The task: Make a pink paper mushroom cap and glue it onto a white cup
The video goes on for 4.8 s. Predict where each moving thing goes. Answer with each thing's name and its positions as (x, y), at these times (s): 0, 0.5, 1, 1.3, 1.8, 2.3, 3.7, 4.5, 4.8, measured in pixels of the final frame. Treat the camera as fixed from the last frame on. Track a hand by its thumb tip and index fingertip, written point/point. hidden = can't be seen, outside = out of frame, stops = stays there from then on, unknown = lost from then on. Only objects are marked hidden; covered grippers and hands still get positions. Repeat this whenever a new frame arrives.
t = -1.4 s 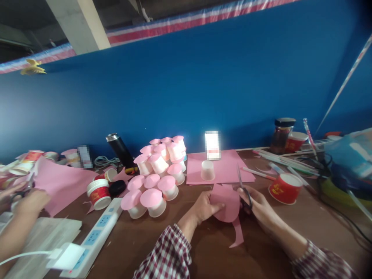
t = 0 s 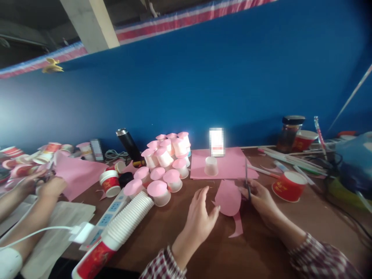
black-handled scissors: (248, 184) (248, 187) (248, 186) (248, 187) (247, 187) (245, 187) (232, 217) (228, 221) (228, 221)
tall stack of paper cups: (115, 235) (115, 235) (117, 234) (117, 237) (128, 247) (163, 236) (209, 206) (212, 212) (212, 212)
left hand: (216, 207)/(208, 187) (153, 225)/(142, 208) (123, 236)/(110, 220) (123, 238)/(111, 223) (130, 253)/(120, 231) (162, 246)/(154, 219) (216, 226)/(200, 203) (215, 221)/(205, 216) (219, 223)/(206, 227)
right hand: (238, 188)/(239, 180) (238, 188)/(239, 180) (238, 189)/(238, 180) (237, 190)/(238, 181) (236, 190)/(238, 181) (237, 190)/(237, 182) (222, 235)/(218, 192) (218, 238)/(213, 198) (218, 241)/(212, 199)

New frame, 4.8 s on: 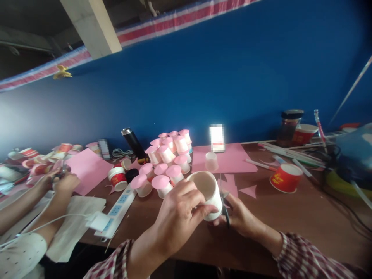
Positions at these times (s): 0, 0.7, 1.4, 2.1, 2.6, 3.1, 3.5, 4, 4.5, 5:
black-handled scissors: (224, 208) (253, 189) (235, 192) (238, 189) (232, 198) (245, 194) (249, 164) (253, 160) (283, 123) (273, 129)
tall stack of paper cups: (208, 198) (234, 178) (217, 187) (209, 192) (213, 192) (213, 194) (222, 185) (242, 170) (270, 125) (265, 129)
left hand: (213, 206)/(202, 209) (207, 200)/(197, 173) (215, 190)/(211, 175) (198, 181)/(209, 177) (205, 184)/(212, 182) (201, 178)/(219, 183) (206, 168)/(230, 174) (222, 159)/(242, 156) (240, 189)/(236, 175) (246, 197)/(243, 180)
right hand: (215, 224)/(211, 189) (239, 196)/(236, 176) (222, 201)/(220, 180) (226, 192)/(224, 177) (220, 203)/(223, 180) (232, 195)/(232, 177) (240, 166)/(237, 160) (238, 169)/(237, 157) (266, 132)/(278, 116) (260, 135)/(270, 123)

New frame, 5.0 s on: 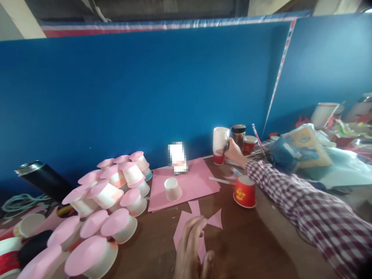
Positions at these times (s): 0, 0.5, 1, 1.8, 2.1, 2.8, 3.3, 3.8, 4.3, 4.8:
black-handled scissors: (227, 144) (232, 146) (240, 143) (246, 175) (249, 179) (201, 212) (198, 214) (199, 215) (202, 210) (199, 214)
rounded pink paper cutout: (185, 230) (185, 230) (185, 230) (185, 230) (185, 230) (191, 234) (189, 236) (189, 238) (183, 231) (185, 233)
left hand: (210, 249)/(205, 221) (210, 248)/(207, 221) (208, 244)/(209, 223) (209, 247)/(210, 227) (191, 246)/(194, 233) (187, 228)/(180, 223) (184, 229)/(181, 218) (188, 233)/(181, 215) (177, 218)/(180, 213) (183, 220)/(184, 213)
right hand: (218, 151)/(224, 138) (224, 155)/(230, 139) (229, 153)/(236, 138) (241, 180)/(238, 167) (244, 186)/(242, 177) (194, 212)/(195, 196) (194, 220)/(191, 206) (194, 219)/(193, 204) (195, 218)/(195, 204) (191, 228)/(190, 206)

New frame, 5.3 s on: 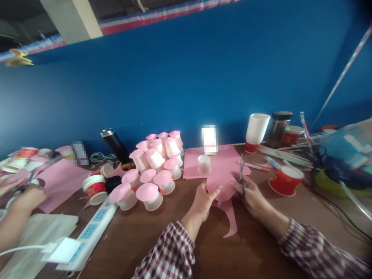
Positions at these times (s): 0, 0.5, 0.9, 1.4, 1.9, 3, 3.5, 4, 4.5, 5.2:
black-handled scissors: (241, 177) (243, 177) (237, 179) (230, 199) (232, 190) (230, 203) (229, 203) (230, 184) (228, 192) (227, 191)
rounded pink paper cutout: (221, 184) (223, 181) (209, 174) (201, 173) (202, 173) (215, 180) (214, 178) (202, 172) (206, 175) (207, 176)
left hand: (221, 185)/(219, 181) (222, 186)/(221, 184) (212, 179)/(211, 178) (207, 177)/(205, 176) (207, 178)/(205, 178) (218, 186)/(221, 188) (216, 183)/(218, 190) (206, 176)/(204, 175) (211, 178)/(211, 177) (214, 180)/(215, 180)
right hand: (231, 181)/(232, 172) (233, 179)/(233, 172) (230, 181)/(229, 174) (220, 204)/(222, 178) (227, 193)/(231, 176) (223, 208)/(222, 200) (226, 209)/(221, 203) (226, 192)/(225, 181) (223, 198)/(220, 190) (222, 197)/(220, 191)

